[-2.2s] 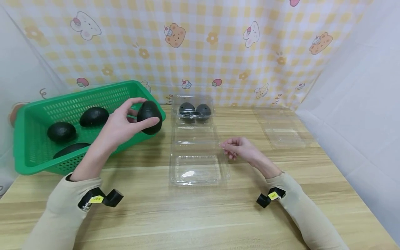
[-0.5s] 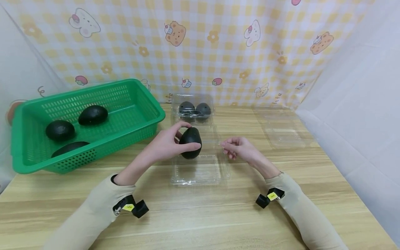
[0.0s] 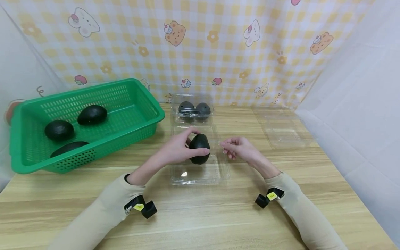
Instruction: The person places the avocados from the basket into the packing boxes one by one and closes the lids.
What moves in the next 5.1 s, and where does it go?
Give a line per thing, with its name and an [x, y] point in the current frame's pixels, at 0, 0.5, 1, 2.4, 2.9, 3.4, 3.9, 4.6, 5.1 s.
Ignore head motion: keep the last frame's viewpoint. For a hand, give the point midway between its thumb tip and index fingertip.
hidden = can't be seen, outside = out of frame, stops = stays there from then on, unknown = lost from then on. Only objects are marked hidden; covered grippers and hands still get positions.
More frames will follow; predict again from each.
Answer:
dark avocado: [199, 149] [205, 155] [210, 161] [211, 165] stops
left hand: [203, 142] [209, 149] [214, 157] [214, 156] [210, 158] [210, 161] [205, 160] [198, 145] [189, 139]

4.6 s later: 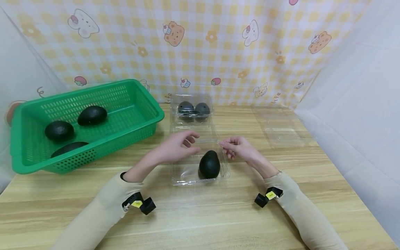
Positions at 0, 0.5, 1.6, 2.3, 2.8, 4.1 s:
left hand: [197, 145] [188, 139] [158, 126] [133, 117] [117, 119] [89, 129]

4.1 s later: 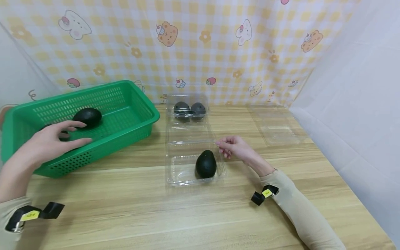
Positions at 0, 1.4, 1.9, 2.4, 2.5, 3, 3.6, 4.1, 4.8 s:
dark avocado: hidden hidden hidden [70, 144] [72, 142] [75, 136] [84, 131] [95, 128] [112, 125]

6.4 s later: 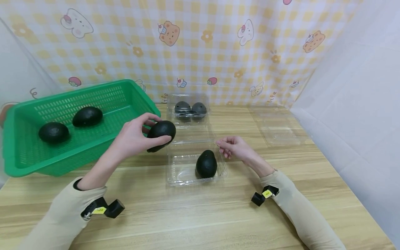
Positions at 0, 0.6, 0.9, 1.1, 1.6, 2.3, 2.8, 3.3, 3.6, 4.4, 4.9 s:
dark avocado: [161, 135] [174, 144] [179, 148] [182, 151] [186, 156] [186, 161] stops
left hand: [163, 130] [176, 139] [181, 143] [184, 146] [190, 154] [187, 155] [188, 158] [181, 151] [174, 144] [166, 140] [167, 144]

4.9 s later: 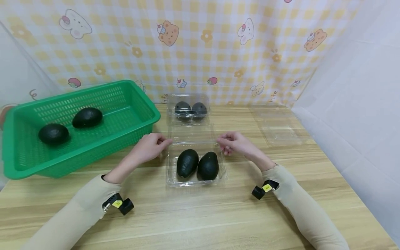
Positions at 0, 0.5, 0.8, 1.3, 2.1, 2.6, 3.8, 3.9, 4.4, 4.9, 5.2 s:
dark avocado: [208, 166] [209, 169] [209, 170] [209, 172] [209, 166] [209, 161] [209, 157] stops
dark avocado: [188, 163] [188, 166] [189, 168] [189, 169] [188, 163] [188, 159] [190, 154] stops
clear plastic clamshell box: [195, 162] [196, 164] [197, 165] [197, 167] [197, 160] [197, 155] stops
left hand: [167, 145] [167, 148] [167, 149] [167, 150] [168, 143] [169, 138] [167, 135] [167, 136] [167, 136] [167, 142] [168, 151]
right hand: [215, 141] [216, 143] [216, 144] [217, 146] [217, 142] [217, 138] [220, 134] [220, 135] [222, 136] [223, 139] [223, 148]

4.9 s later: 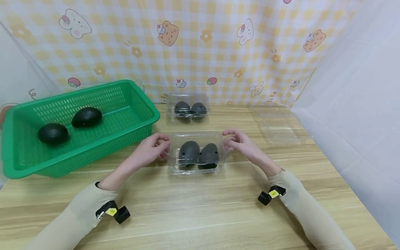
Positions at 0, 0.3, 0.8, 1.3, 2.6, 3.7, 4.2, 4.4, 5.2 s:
dark avocado: [209, 156] [209, 156] [207, 154] [205, 147] [203, 142] [203, 142] [204, 142] [207, 142] [223, 139]
dark avocado: [189, 154] [189, 154] [187, 152] [186, 145] [184, 141] [184, 141] [186, 142] [188, 142] [206, 138]
clear plastic clamshell box: [198, 153] [198, 153] [196, 151] [194, 144] [192, 141] [192, 140] [194, 140] [196, 140] [213, 136]
left hand: [167, 142] [168, 151] [167, 151] [165, 145] [168, 159] [168, 158] [170, 160] [172, 160] [193, 154]
right hand: [222, 139] [222, 148] [220, 150] [218, 143] [215, 152] [215, 153] [216, 153] [219, 152] [237, 148]

